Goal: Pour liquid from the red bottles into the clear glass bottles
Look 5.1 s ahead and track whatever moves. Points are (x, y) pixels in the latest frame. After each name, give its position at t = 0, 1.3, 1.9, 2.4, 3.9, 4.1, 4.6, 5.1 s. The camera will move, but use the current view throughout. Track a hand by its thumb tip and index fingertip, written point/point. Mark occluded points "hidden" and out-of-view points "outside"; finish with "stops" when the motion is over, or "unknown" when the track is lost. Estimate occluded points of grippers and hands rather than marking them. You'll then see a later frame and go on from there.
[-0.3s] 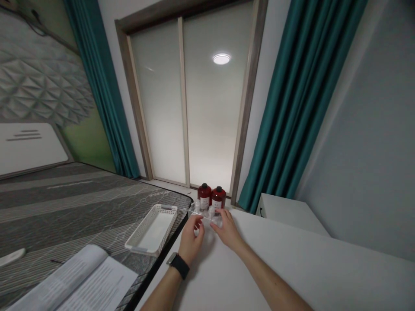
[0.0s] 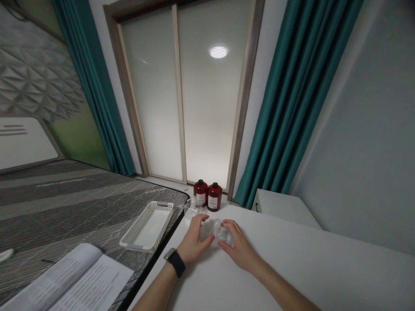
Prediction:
clear square glass bottle: (220, 233) (219, 237) (222, 237) (236, 248) (268, 264) (268, 265) (266, 251) (269, 262)
red bottle with white label: (214, 198) (215, 197) (233, 214) (286, 263) (313, 269) (324, 274) stops
white pump dispenser top: (217, 225) (217, 227) (219, 228) (235, 239) (267, 255) (265, 262) (279, 262) (287, 273)
black bottle cap: (215, 185) (215, 186) (235, 199) (290, 244) (314, 246) (322, 249) stops
left hand: (212, 235)/(210, 218) (216, 247)/(212, 229) (215, 244)/(213, 227) (228, 254)/(228, 234) (257, 270)/(258, 242) (257, 271)/(258, 244) (263, 266)/(261, 243) (269, 277)/(276, 257)
right hand: (221, 241)/(220, 228) (209, 202)/(218, 188) (227, 220)/(233, 208) (282, 277)/(284, 249) (307, 277)/(313, 250) (342, 281)/(348, 260) (277, 269)/(276, 253) (280, 274)/(280, 268)

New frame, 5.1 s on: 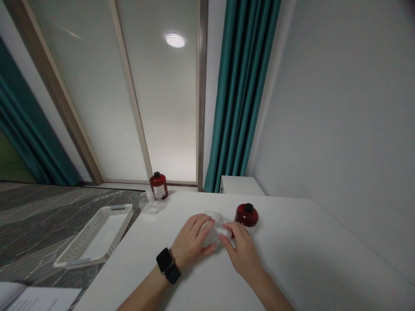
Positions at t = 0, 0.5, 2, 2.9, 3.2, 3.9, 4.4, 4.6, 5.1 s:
clear square glass bottle: (213, 228) (214, 235) (210, 237) (212, 237) stops
white pump dispenser top: (224, 232) hidden (212, 228) (214, 227) (215, 230) stops
left hand: (214, 241)/(217, 222) (217, 248)/(214, 220) (209, 241)/(208, 210) (212, 246)/(210, 218) (212, 247)/(212, 217) (211, 249)/(207, 228) (206, 248)/(208, 228) stops
right hand: (222, 235)/(222, 230) (223, 242)/(225, 221) (214, 252)/(219, 220) (217, 239)/(220, 216) (214, 237)/(218, 214) stops

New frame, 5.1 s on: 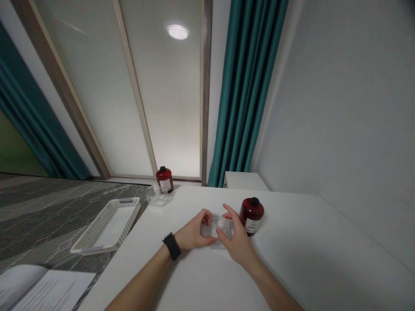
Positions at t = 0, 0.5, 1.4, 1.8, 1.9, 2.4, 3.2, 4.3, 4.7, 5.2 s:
white pump dispenser top: (222, 223) (226, 219) (238, 221) (239, 221) (242, 220) (232, 226) (214, 216) (187, 214) (188, 214) (188, 211)
left hand: (212, 241)/(213, 223) (214, 242)/(212, 223) (213, 243)/(213, 225) (213, 243)/(213, 224) (213, 243)/(212, 224) (213, 227)/(214, 214) (213, 224)/(214, 214) (184, 220)/(188, 211) (184, 221)/(188, 210) (190, 217)/(193, 209)
right hand: (221, 229)/(225, 206) (224, 222)/(230, 202) (235, 224)/(237, 215) (236, 224)/(239, 215) (238, 223)/(242, 214) (234, 230)/(236, 220) (239, 229)/(237, 214) (240, 229)/(235, 216) (240, 229)/(235, 216) (245, 225)/(240, 216)

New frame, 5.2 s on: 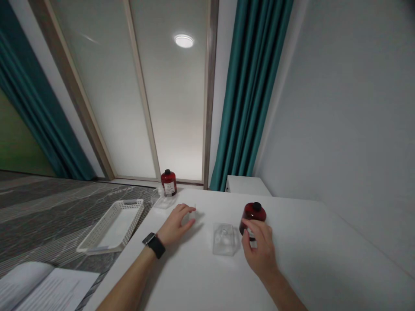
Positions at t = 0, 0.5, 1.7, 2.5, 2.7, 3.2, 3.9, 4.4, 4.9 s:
red bottle with white label: (253, 221) (254, 222) (207, 210) (205, 213) stops
black bottle cap: (257, 206) (257, 206) (208, 194) (206, 197) stops
left hand: (194, 220)/(197, 213) (214, 216)/(217, 212) (202, 223)/(201, 201) (209, 219)/(203, 201) (210, 220)/(203, 202) (209, 221)/(204, 202) (204, 214)/(202, 202) stops
right hand: (248, 230)/(243, 221) (249, 219)/(267, 203) (206, 210)/(206, 186) (205, 200)/(203, 198) (205, 201)/(203, 200) (208, 202)/(202, 197) (208, 203)/(198, 192) stops

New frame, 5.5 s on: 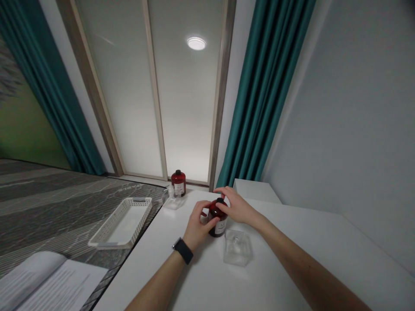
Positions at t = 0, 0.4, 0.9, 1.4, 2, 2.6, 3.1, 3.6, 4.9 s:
black bottle cap: (220, 201) (220, 201) (220, 201) (221, 200) (221, 198) (235, 199) (262, 235) stops
right hand: (220, 205)/(212, 194) (221, 204)/(212, 190) (224, 205)/(214, 194) (224, 207)/(217, 200) (223, 202)/(220, 198) (236, 201)/(234, 197) (259, 231)/(260, 229) (262, 238)/(257, 231) (262, 221)/(257, 215)

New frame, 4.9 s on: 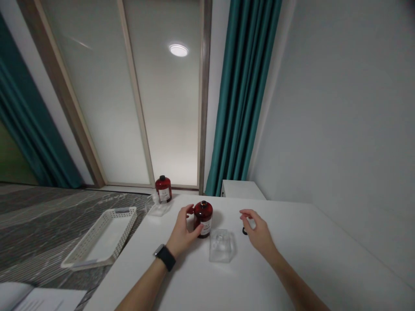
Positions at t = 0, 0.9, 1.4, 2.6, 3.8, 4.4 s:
clear square glass bottle: (222, 246) (222, 246) (212, 235) (208, 229) (208, 233) (206, 230)
red bottle with white label: (203, 219) (218, 212) (225, 212) (229, 226) (231, 232) (233, 237)
left hand: (200, 224)/(195, 206) (205, 230)/(206, 223) (208, 243)/(208, 220) (207, 236)/(205, 215) (207, 240)/(207, 217) (205, 236)/(204, 215)
right hand: (243, 217)/(239, 213) (215, 212)/(216, 195) (222, 211)/(227, 193) (227, 230)/(238, 210) (226, 235)/(235, 217) (229, 239)/(237, 216)

